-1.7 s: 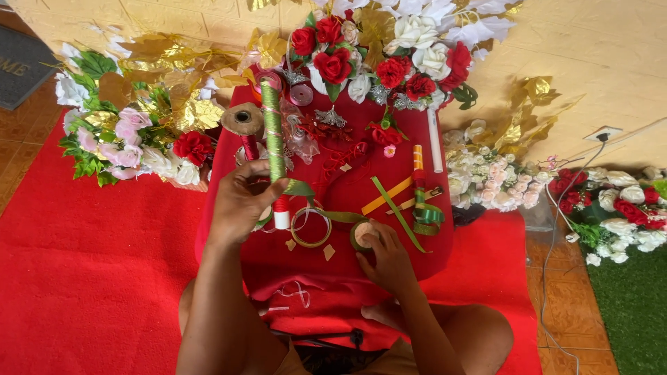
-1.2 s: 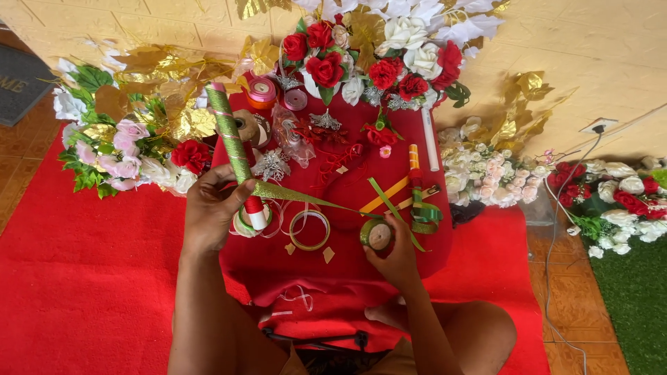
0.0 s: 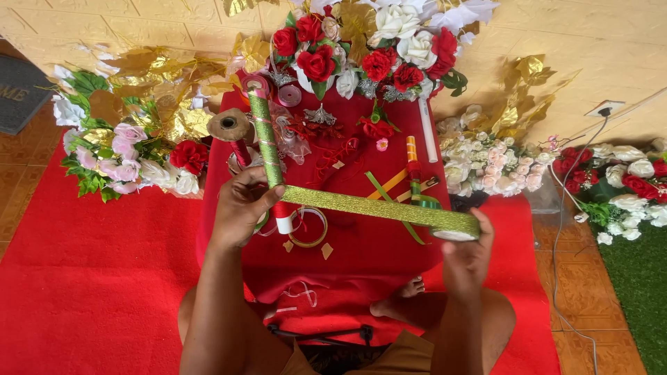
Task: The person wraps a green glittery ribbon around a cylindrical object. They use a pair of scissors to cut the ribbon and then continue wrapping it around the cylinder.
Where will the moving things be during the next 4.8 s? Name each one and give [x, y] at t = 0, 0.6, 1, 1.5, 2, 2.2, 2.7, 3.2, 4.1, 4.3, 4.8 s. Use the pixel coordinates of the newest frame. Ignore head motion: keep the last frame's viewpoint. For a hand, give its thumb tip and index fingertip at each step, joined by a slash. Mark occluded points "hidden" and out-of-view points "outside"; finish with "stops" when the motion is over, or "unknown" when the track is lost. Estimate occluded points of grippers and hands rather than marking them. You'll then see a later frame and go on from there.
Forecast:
ribbon-wrapped green and red tube: [270, 160] [284, 166] [297, 169] [272, 162] [297, 171] [309, 175] [317, 178] [328, 184] [321, 182] [320, 182] [330, 186]
green glitter ribbon roll: [454, 227] [469, 235] [461, 240] [442, 239] [451, 246] [445, 245] [433, 245] [441, 233] [433, 233] [432, 228] [431, 240]
left hand: [282, 189]/[274, 172] [294, 193]/[286, 176] [305, 195]/[297, 177] [282, 187]/[278, 173] [303, 194]/[300, 180] [315, 198]/[308, 183] [323, 201]/[316, 187] [332, 206]/[326, 192] [325, 203]/[319, 190] [324, 203]/[318, 190] [337, 206]/[332, 194]
right hand: [440, 241]/[475, 212] [462, 246]/[483, 227] [449, 251]/[479, 234] [444, 253]/[456, 235] [448, 258]/[466, 240] [442, 260]/[468, 224] [434, 263]/[445, 227] [445, 249]/[458, 223] [438, 241]/[443, 214] [434, 240]/[446, 215] [433, 251]/[439, 220]

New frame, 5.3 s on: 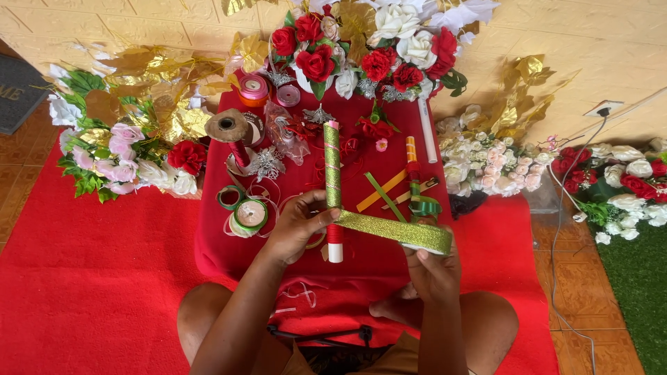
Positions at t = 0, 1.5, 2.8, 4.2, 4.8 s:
ribbon-wrapped green and red tube: [333, 191] [359, 223] [359, 218] [361, 218] [328, 190]
green glitter ribbon roll: [426, 241] [411, 238] [409, 248] [393, 240] [367, 206]
left hand: [338, 211]/[336, 201] [372, 233]/[366, 224] [370, 234]/[369, 222] [371, 239]/[372, 224] [344, 210]/[341, 198]
right hand: [421, 254]/[439, 232] [404, 247]/[407, 238] [399, 258]/[409, 245] [387, 257]/[394, 222] [440, 186]/[430, 183]

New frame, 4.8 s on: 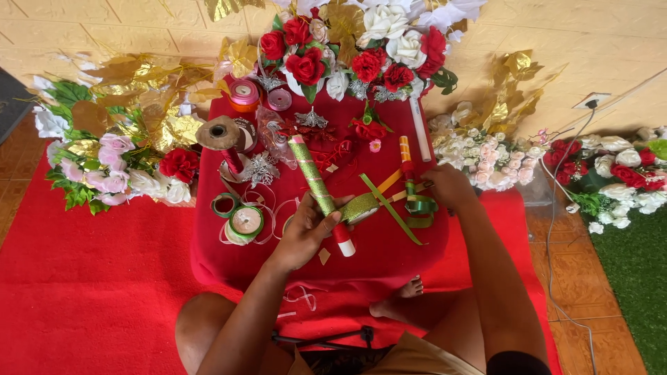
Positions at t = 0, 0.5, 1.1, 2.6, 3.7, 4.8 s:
ribbon-wrapped green and red tube: [321, 195] [321, 196] [323, 196] [345, 223] stops
green glitter ribbon roll: [361, 209] [361, 209] [361, 209] [361, 209] [361, 209] [367, 237]
tan utility knife: [411, 191] [418, 193] [435, 189] [381, 235] [415, 239] [380, 239]
left hand: [338, 214]/[334, 202] [338, 215]/[334, 202] [339, 214]/[335, 200] [362, 241]/[356, 232] [354, 238]/[353, 225] [363, 234]/[358, 226]
right hand: [434, 184]/[423, 181] [441, 189]/[431, 185] [457, 189]/[446, 185] [386, 248]/[392, 242] [428, 242]/[443, 229] [384, 229]/[385, 215]

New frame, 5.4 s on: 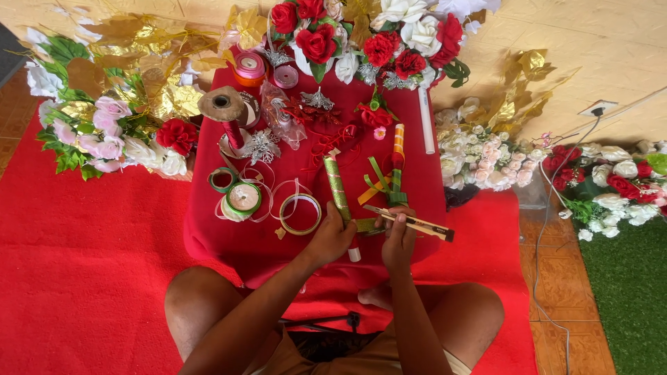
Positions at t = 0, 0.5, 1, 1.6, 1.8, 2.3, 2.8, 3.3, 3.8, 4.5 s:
tan utility knife: [414, 223] [410, 223] [413, 224] [407, 224] [400, 225] [417, 224] [399, 224] [408, 225] [411, 225] [392, 232]
right hand: [405, 217]/[388, 214] [408, 218]/[389, 218] [408, 218]/[390, 219] [405, 220]/[387, 223] [398, 219]/[382, 222] [412, 220]/[393, 221] [396, 218]/[380, 222] [405, 221]/[387, 224] [405, 222]/[387, 222] [384, 223]/[371, 226]

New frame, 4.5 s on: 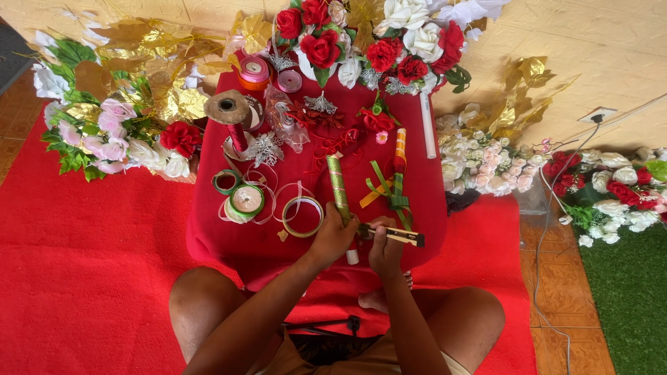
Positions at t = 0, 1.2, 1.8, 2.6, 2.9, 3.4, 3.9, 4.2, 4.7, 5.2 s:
ribbon-wrapped green and red tube: [342, 206] [342, 207] [343, 206] [326, 191] [316, 182] [301, 173] [274, 160] [273, 160] [271, 159] [284, 157]
green glitter ribbon roll: [368, 231] [372, 229] [374, 228] [379, 228] [368, 233] [368, 233] [351, 235] [344, 229] [350, 235] [350, 235]
tan utility knife: [394, 234] [410, 229] [411, 229] [427, 220] [442, 218] [410, 253] [375, 249] [365, 245] [435, 205] hidden
left hand: [356, 222]/[350, 216] [358, 224]/[352, 216] [359, 224]/[353, 216] [340, 204]/[335, 196] [331, 193]/[328, 185] [318, 182]/[312, 174] [293, 168]/[289, 161] [293, 167]/[288, 161] [289, 167]/[285, 160] [302, 166]/[296, 157]
right hand: [386, 226]/[373, 229] [405, 224]/[387, 226] [408, 224]/[390, 229] [425, 215]/[404, 221] [448, 211]/[432, 208] [399, 233]/[390, 223] [360, 245]/[365, 233] [346, 240]/[361, 231] [436, 194]/[432, 184] [380, 200]/[386, 180]

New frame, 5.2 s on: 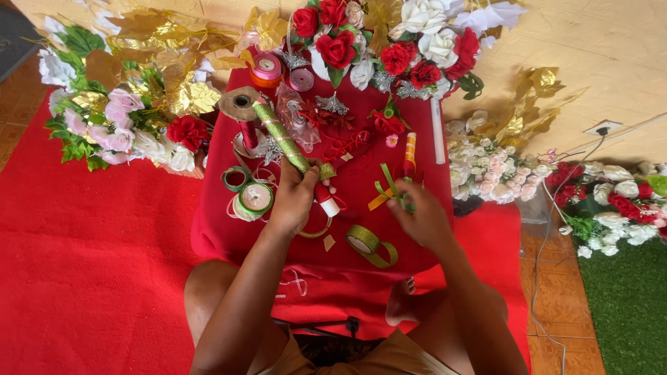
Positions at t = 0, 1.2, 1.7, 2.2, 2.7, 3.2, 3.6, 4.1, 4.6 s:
ribbon-wrapped green and red tube: [296, 157] [352, 196] [354, 198] [357, 201] [357, 200] [358, 199] [356, 200] [358, 200] [361, 203]
green glitter ribbon roll: [363, 240] [400, 210] [404, 207] [405, 205] [403, 203] [401, 203] [398, 203] [394, 206] [401, 215]
left hand: [314, 167]/[307, 158] [359, 217]/[368, 201] [359, 221]/[365, 207] [364, 223]/[367, 208] [364, 222]/[367, 208] [366, 223]/[368, 208] [365, 221]/[366, 206] [367, 223]/[372, 207] [368, 226]/[370, 211]
right hand: [389, 204]/[395, 184] [401, 211]/[405, 185] [411, 205]/[418, 187] [414, 204]/[419, 186] [413, 206]/[418, 172] [410, 209]/[407, 186] [406, 211]/[406, 192] [401, 214]/[403, 187] [404, 223]/[412, 194]

